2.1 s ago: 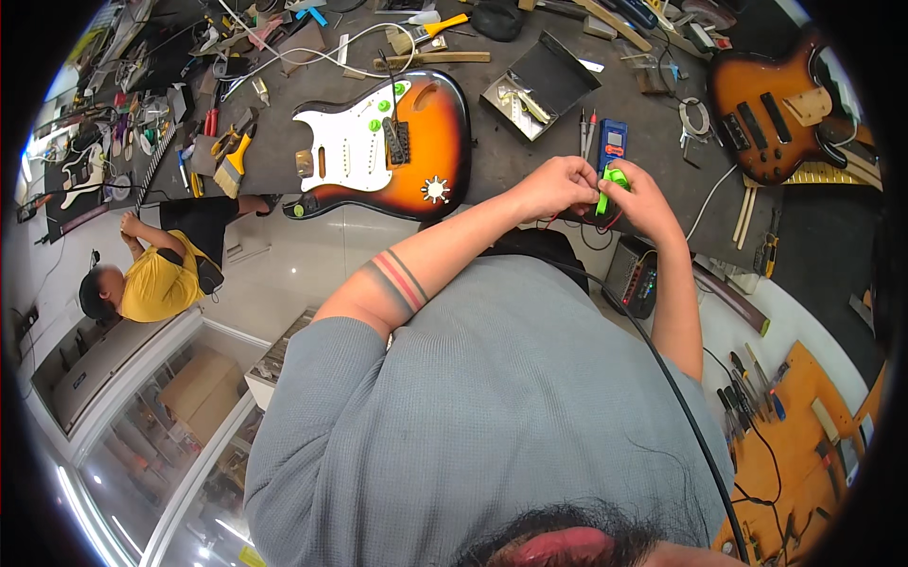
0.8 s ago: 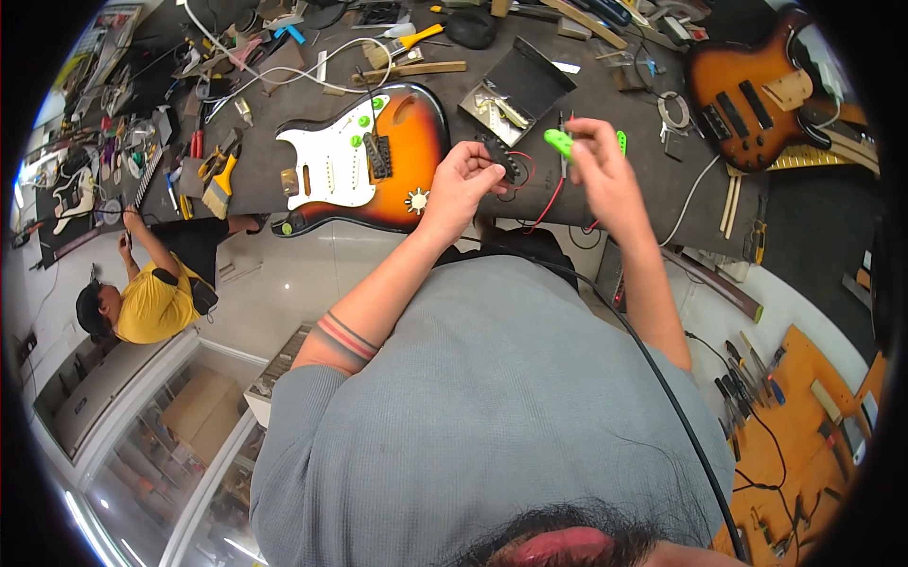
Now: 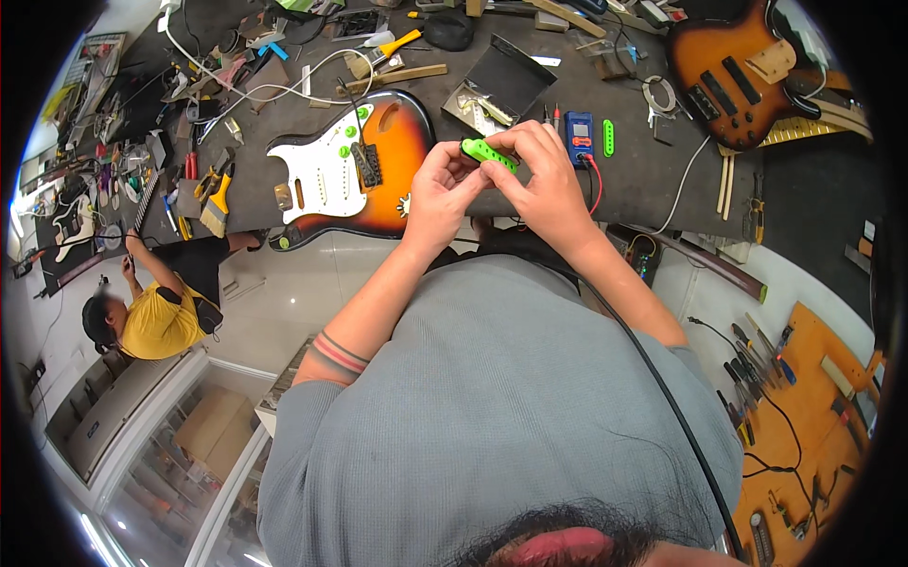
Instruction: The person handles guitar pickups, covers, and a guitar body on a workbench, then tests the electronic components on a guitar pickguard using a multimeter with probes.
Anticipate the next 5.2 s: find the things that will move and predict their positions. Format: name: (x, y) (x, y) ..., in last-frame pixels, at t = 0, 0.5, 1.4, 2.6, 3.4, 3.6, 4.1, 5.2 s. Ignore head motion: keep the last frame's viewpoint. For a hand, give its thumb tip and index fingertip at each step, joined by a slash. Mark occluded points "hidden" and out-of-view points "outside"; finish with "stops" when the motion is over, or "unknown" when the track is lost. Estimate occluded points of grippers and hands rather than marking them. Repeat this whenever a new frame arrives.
green pickup cover: (490, 155) (484, 157) (505, 149) (630, 138) (367, 162) (372, 158) (385, 160) (337, 181)
black pickup with red wire: (472, 160) (464, 163) (471, 140) (625, 124) (623, 133) stops
white pickguard: (321, 174) (321, 174) (321, 174) (321, 174) (328, 171) (328, 170) (317, 165) (338, 114)
left hand: (486, 168)/(480, 152) (481, 166)/(474, 151) (483, 157)/(476, 140) (465, 194)/(464, 186) (311, 189)/(294, 182) (306, 184)/(297, 182) (292, 167)/(293, 160) (295, 108)/(290, 116)
right hand: (492, 166)/(498, 147) (486, 170)/(491, 149) (508, 167)/(515, 148) (626, 139)/(638, 138) (367, 167)/(377, 154) (371, 166)/(383, 150) (382, 167)/(394, 154) (320, 183)/(328, 196)

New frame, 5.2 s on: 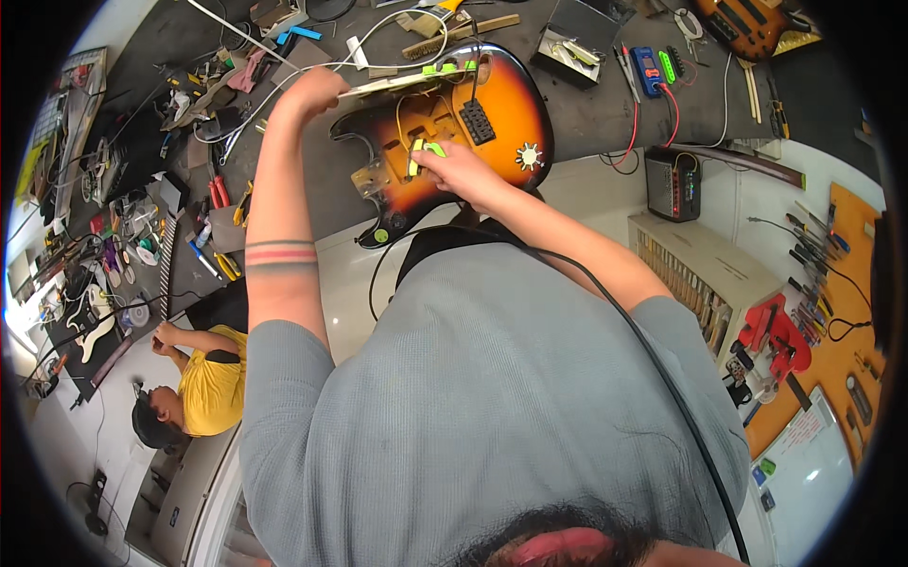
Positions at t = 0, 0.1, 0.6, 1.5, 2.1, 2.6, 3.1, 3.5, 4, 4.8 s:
green pickup cover: (434, 149) (430, 142) (431, 151) (410, 151) (434, 154) (437, 150) (490, 135) (595, 91) (562, 51) (569, 19)
white pickguard: (404, 82) (402, 78) (365, 95) (342, 165) (358, 166) (376, 158) (394, 148) (402, 143) (403, 148) (414, 154)
yellow-taped pickup: (416, 156) (410, 146) (412, 150) (370, 161) (388, 159) (405, 151) (428, 144) (434, 136) stops
left hand: (344, 89)/(337, 100) (340, 85)/(326, 96) (311, 131)/(316, 141) (393, 193)/(402, 201) (399, 185)/(435, 195) (401, 177)/(417, 195) (406, 179)/(420, 191) (392, 183)/(426, 186) (421, 204)/(428, 210) (457, 209)/(457, 230)
right hand: (416, 154)/(424, 168) (408, 146)/(417, 154) (405, 158)/(422, 154) (388, 163)/(406, 155) (416, 162)/(430, 151) (432, 158)/(440, 138) (494, 144)/(499, 134) (592, 101)/(592, 84) (564, 78)/(566, 69) (576, 105)/(572, 90)

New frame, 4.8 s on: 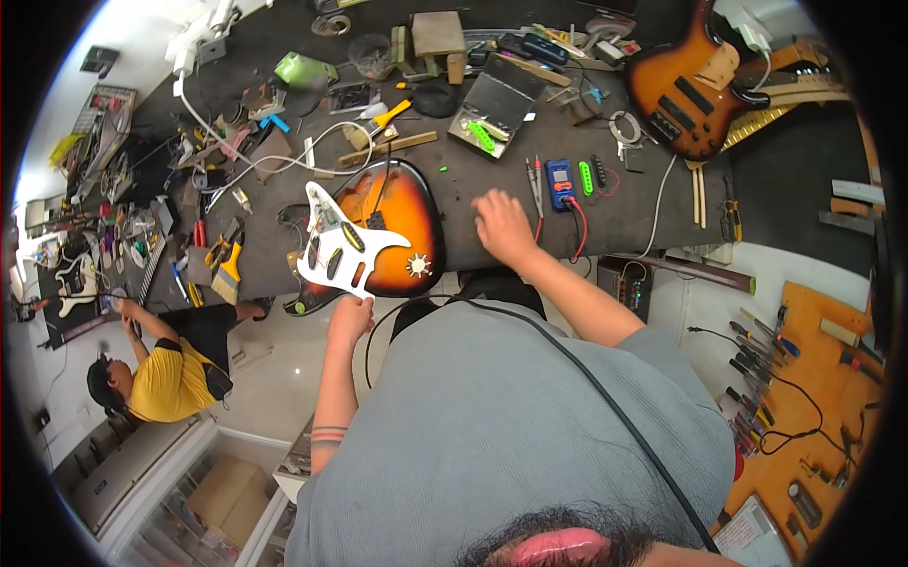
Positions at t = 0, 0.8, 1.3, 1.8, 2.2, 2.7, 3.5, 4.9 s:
sunburst bass guitar body: (690, 94) (690, 94) (690, 94) (694, 89) (686, 106) (680, 133) (671, 133) (668, 140)
bunch of wired pickups: hidden hidden hidden hidden (727, 88) (656, 88) (643, 89) (638, 93)
left hand: (370, 298)/(368, 316) (447, 262)/(461, 237) (595, 208)/(620, 166) (692, 73)/(688, 40) (705, 76)/(668, 26) (710, 112)/(655, 55) (700, 124)/(650, 71) (694, 127)/(646, 78)
right hand: (483, 219)/(479, 204) (514, 265)/(525, 240) (723, 141)/(742, 143) (741, 96)/(750, 95) (731, 172)/(749, 161) (650, 97)/(664, 85) (629, 100)/(653, 84) (634, 112)/(634, 78)

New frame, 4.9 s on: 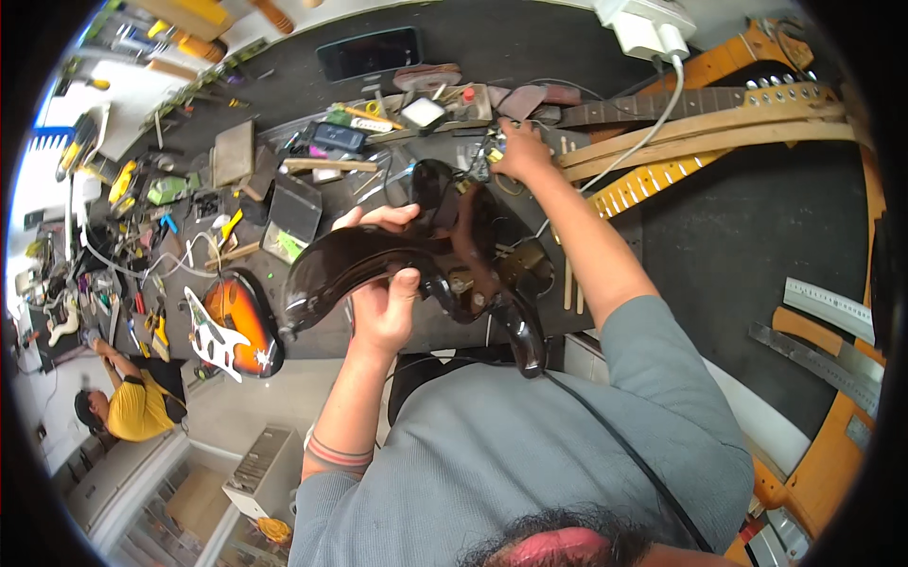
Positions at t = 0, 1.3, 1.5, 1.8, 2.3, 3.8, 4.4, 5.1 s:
sunburst bass guitar body: (433, 262) (439, 260) (439, 260) (437, 258) (433, 264) (587, 218) (584, 202) (597, 198)
bunch of wired pickups: (498, 147) (502, 164) (500, 162) (499, 160) (497, 160) (757, 370) (680, 437) (626, 429)
right hand: (496, 170)/(502, 123) (495, 183)/(493, 153) (494, 180)/(493, 142) (490, 176)/(487, 134) (495, 177)/(494, 144) (795, 388)/(803, 307) (731, 427)/(732, 351) (691, 403)/(672, 336)

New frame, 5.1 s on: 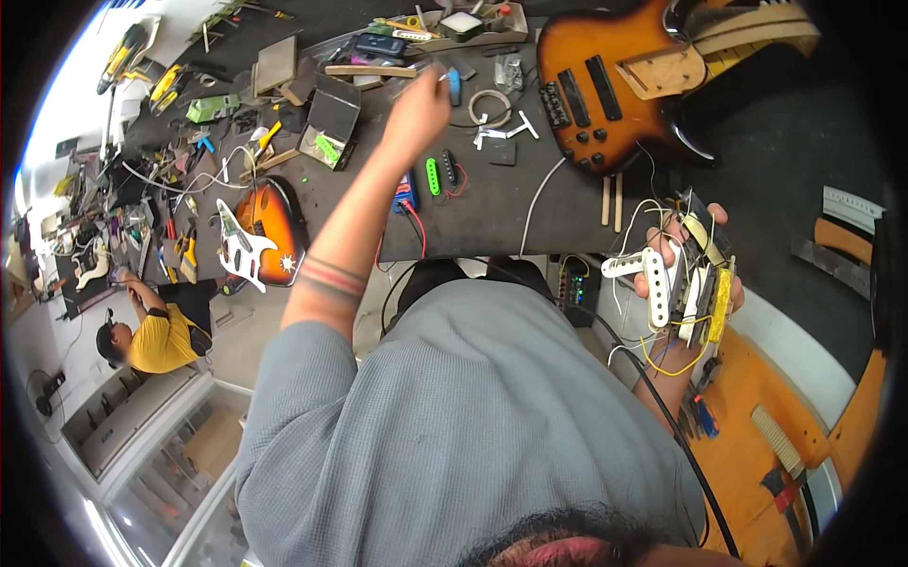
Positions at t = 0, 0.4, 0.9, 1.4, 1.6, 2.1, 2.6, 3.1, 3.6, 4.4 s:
green pickup cover: (433, 176) (447, 166) (459, 157) (474, 160) (432, 155) (333, 152) (333, 152) hidden hidden hidden
black pickup with red wire: (450, 167) (450, 167) (466, 175) (416, 158) (398, 152) (359, 141) hidden hidden hidden hidden
bunch of wired pickups: (681, 283) (679, 268) (679, 272) (676, 269) (672, 266) (450, 201) (389, 212) (391, 234) (384, 237) (373, 237)
small black lidded box: (331, 125) (331, 125) (331, 125) (331, 125) (331, 125) (331, 125) (337, 146) (342, 153) (204, 171) (213, 174)
left hand: (458, 90)/(449, 85) (446, 165)/(437, 152) (466, 159)/(450, 152) (483, 167)/(464, 154) (444, 151)/(419, 139) (323, 132)/(315, 122) (318, 124)/(330, 112) (343, 164)/(346, 136) (219, 174)/(199, 168) (433, 107)/(441, 91)
right hand: (744, 288)/(717, 210) (742, 270)/(708, 190) (743, 264)/(702, 194) (743, 252)/(692, 180) (737, 248)/(686, 177) (465, 158)/(433, 142) (403, 180)/(388, 168) (402, 203)/(389, 189) (393, 204)/(384, 190) (369, 214)/(368, 199)

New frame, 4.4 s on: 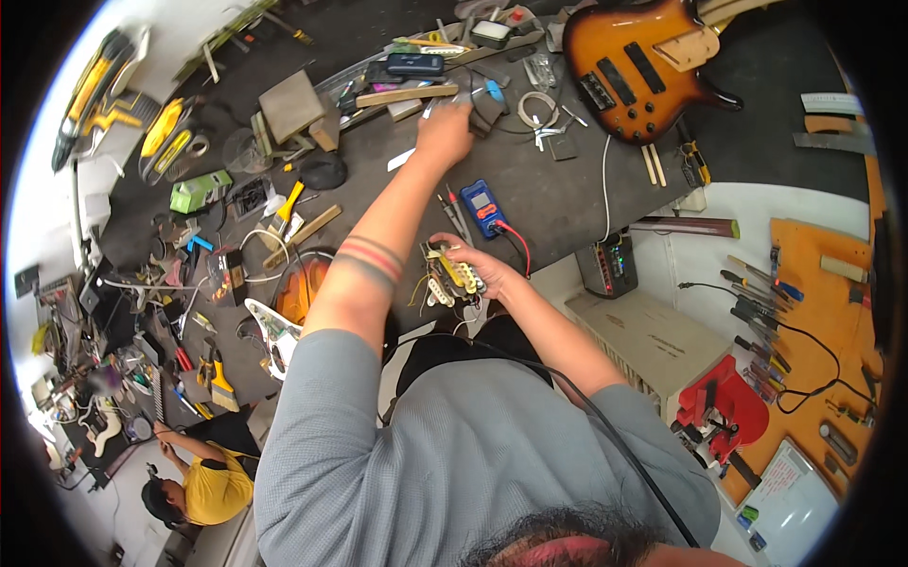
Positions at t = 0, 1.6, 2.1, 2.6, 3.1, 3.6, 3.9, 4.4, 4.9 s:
bunch of wired pickups: (454, 275) (452, 277) (452, 276) (455, 276) (453, 273) (480, 251) (507, 226) (463, 205) (375, 188)
dark gray pickup: hidden (507, 95) (515, 72) (517, 82) (518, 78) (454, 164) (404, 239) (430, 285) (428, 270)
clear plastic bag: (451, 106) hidden hidden hidden hidden hidden (404, 174) stops
left hand: (462, 128)/(463, 112) (504, 103)/(507, 85) (523, 81)/(511, 70) (510, 73)/(505, 63) (505, 82)/(514, 71) (518, 89)/(521, 73) (413, 252)/(414, 219) (438, 289)/(432, 270) (435, 277)/(422, 260)
right hand: (444, 253)/(429, 241) (439, 263)/(419, 256) (439, 265)/(417, 257) (441, 260)/(420, 253) (447, 257)/(424, 247) (482, 233)/(457, 217) (509, 208)/(492, 189) (438, 196)/(435, 171) (370, 203)/(359, 174)

